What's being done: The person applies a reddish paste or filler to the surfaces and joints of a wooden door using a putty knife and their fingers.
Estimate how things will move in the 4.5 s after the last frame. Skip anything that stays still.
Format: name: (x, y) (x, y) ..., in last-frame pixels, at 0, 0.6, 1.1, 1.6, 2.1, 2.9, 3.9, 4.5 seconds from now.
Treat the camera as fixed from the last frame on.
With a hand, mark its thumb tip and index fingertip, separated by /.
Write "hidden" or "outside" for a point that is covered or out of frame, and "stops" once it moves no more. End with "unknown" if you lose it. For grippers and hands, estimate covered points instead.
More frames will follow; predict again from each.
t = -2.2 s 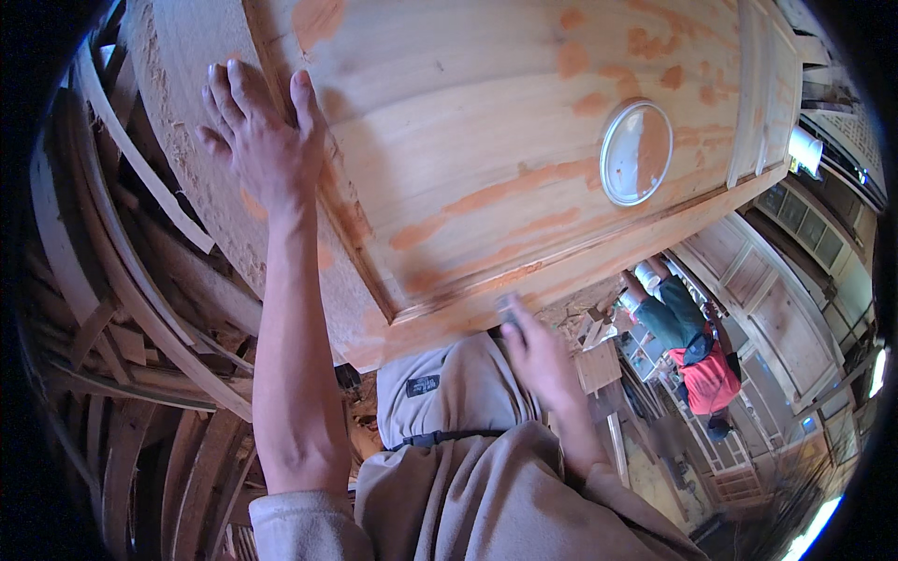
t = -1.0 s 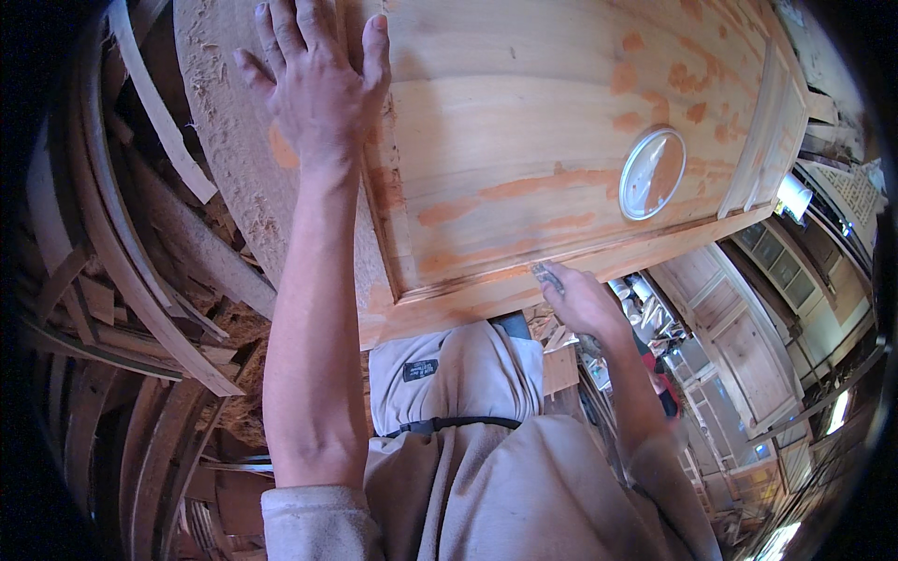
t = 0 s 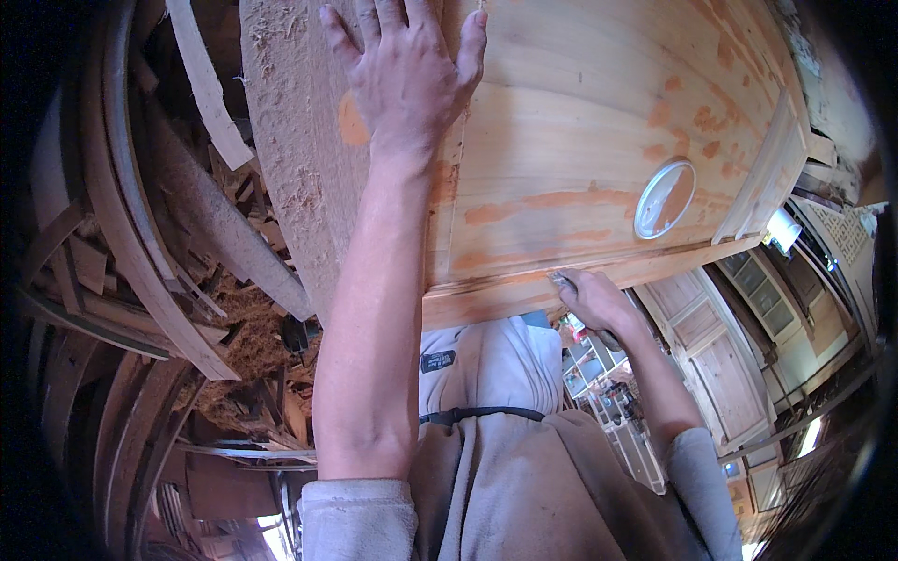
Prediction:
metal putty knife: (565, 285) (568, 287) (578, 288) (565, 282) (555, 282) (552, 288) (554, 285) (535, 288)
right hand: (566, 289)/(568, 281) (562, 291)/(566, 288) (572, 289)/(570, 281) (559, 284)/(561, 272) (548, 284)/(548, 272) (548, 292)/(550, 283) (549, 291)/(551, 272) (530, 293)/(533, 282)

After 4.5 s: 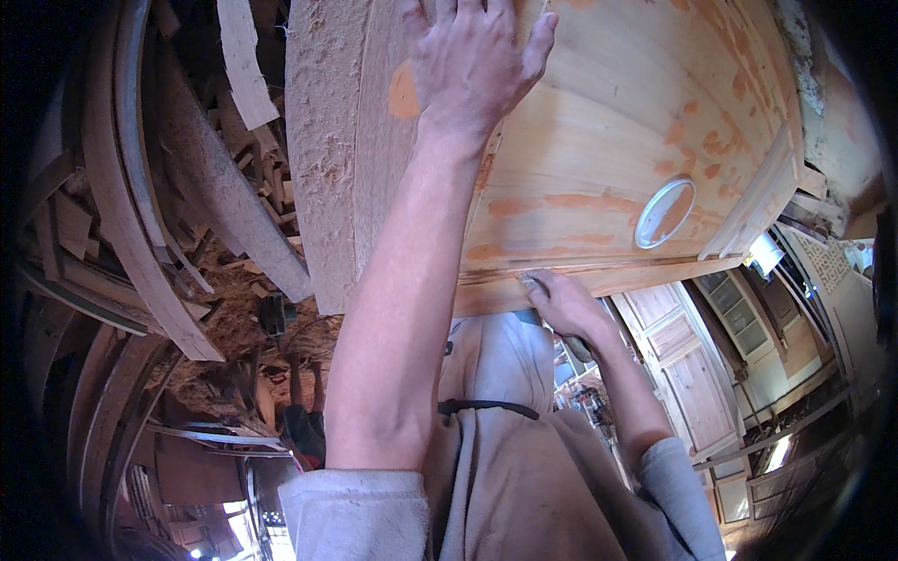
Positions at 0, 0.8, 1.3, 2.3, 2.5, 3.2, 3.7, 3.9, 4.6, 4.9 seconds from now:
metal putty knife: (537, 286) (572, 288) (559, 285) (595, 299) (576, 294) (566, 294) (550, 296) (548, 299) (527, 296) (541, 299)
right hand: (534, 290)/(535, 280) (561, 289)/(561, 285) (544, 283)/(550, 283) (595, 301)/(591, 295) (569, 303)/(586, 271) (560, 300)/(571, 275) (544, 299)/(556, 277) (541, 303)/(555, 279) (521, 305)/(539, 279) (536, 307)/(552, 276)

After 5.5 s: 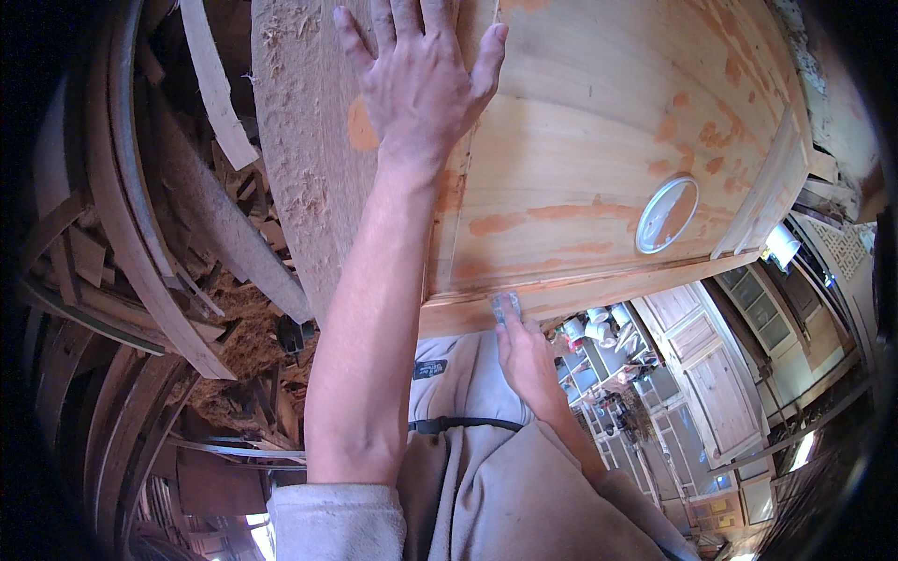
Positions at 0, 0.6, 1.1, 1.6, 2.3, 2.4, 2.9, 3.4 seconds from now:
metal putty knife: (507, 311) (507, 313) (492, 313) (480, 309) (499, 327) (524, 330) (577, 291) (555, 290)
right hand: (501, 330)/(508, 296) (502, 329)/(507, 295) (490, 333)/(495, 299) (474, 336)/(482, 298) (499, 344)/(501, 316) (531, 337)/(523, 322) (556, 294)/(558, 291) (539, 304)/(541, 299)

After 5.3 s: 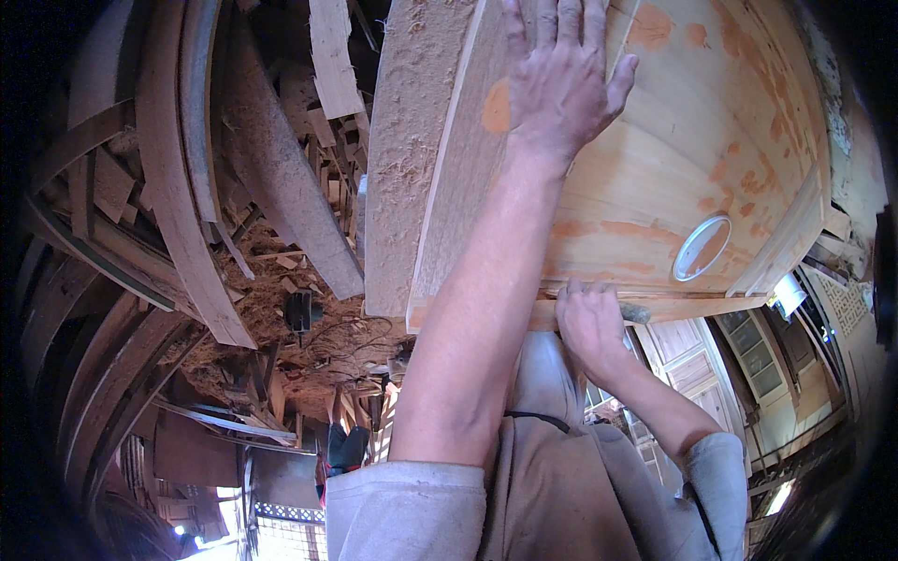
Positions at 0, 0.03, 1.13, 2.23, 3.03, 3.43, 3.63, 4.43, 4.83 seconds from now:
metal putty knife: (595, 302) (592, 299) (588, 309) (592, 323) (555, 306) (572, 306) (561, 323) (547, 312) (544, 317)
right hand: (575, 306)/(578, 300) (573, 306)/(577, 300) (567, 315)/(571, 310) (593, 334)/(600, 305) (561, 313)/(565, 301) (570, 321)/(580, 298) (564, 334)/(573, 309) (548, 324)/(560, 303) (542, 332)/(552, 309)

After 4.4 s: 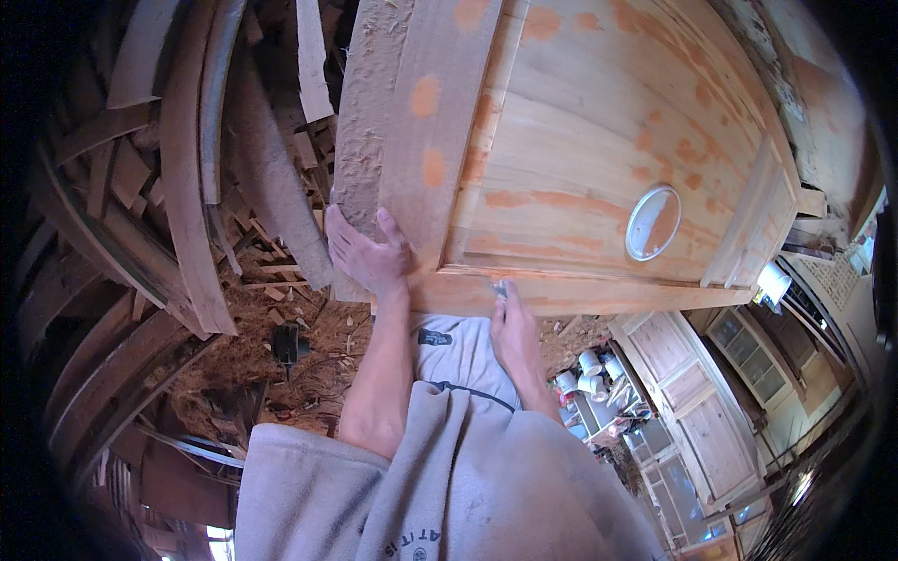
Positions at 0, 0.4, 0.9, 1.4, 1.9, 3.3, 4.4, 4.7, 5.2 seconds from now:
metal putty knife: (501, 292) (498, 296) (487, 288) (493, 295) (485, 289) (604, 388) (641, 350) (640, 350) (615, 345)
right hand: (503, 302)/(512, 283) (498, 309)/(507, 289) (492, 297)/(498, 281) (493, 303)/(503, 283) (487, 300)/(499, 276) (614, 381)/(612, 376) (645, 340)/(645, 324) (646, 336)/(643, 319) (624, 331)/(613, 315)

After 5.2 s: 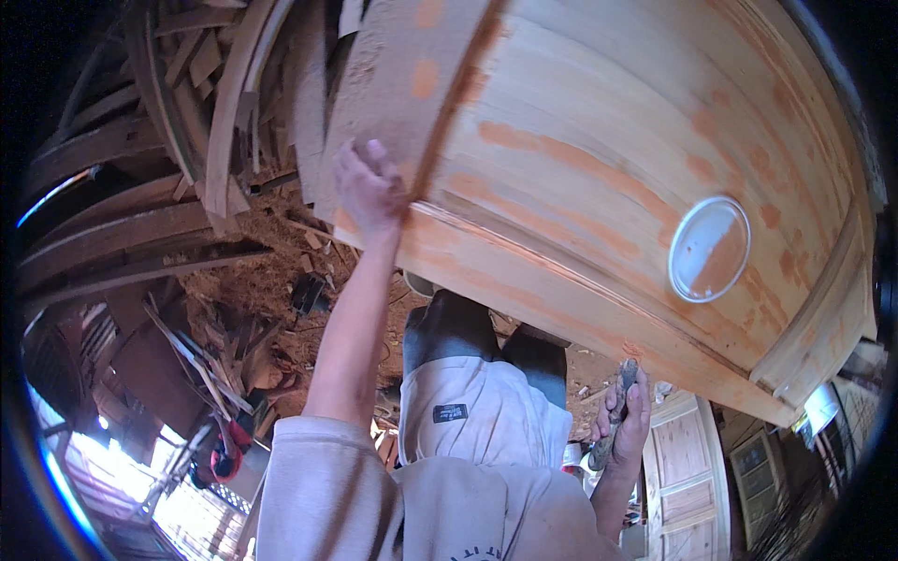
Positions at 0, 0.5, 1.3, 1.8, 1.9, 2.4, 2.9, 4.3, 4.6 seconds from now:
metal putty knife: (619, 401) (568, 390) (545, 251) (487, 197) (474, 192) (467, 180) (478, 178) (495, 161) (492, 157)
left hand: (373, 144)/(353, 144) (385, 149)/(360, 144) (390, 150)/(365, 146) (395, 159)/(364, 147) (396, 158)/(365, 145) (396, 156)/(367, 144) (400, 154)/(370, 142) (410, 142)/(381, 132) (410, 142)/(383, 132)
right hand: (636, 384)/(630, 362) (587, 374)/(584, 346) (543, 247)/(553, 212) (489, 217)/(490, 168) (481, 217)/(473, 170) (491, 211)/(465, 164) (505, 204)/(479, 164) (501, 153)/(499, 146) (497, 150)/(497, 143)

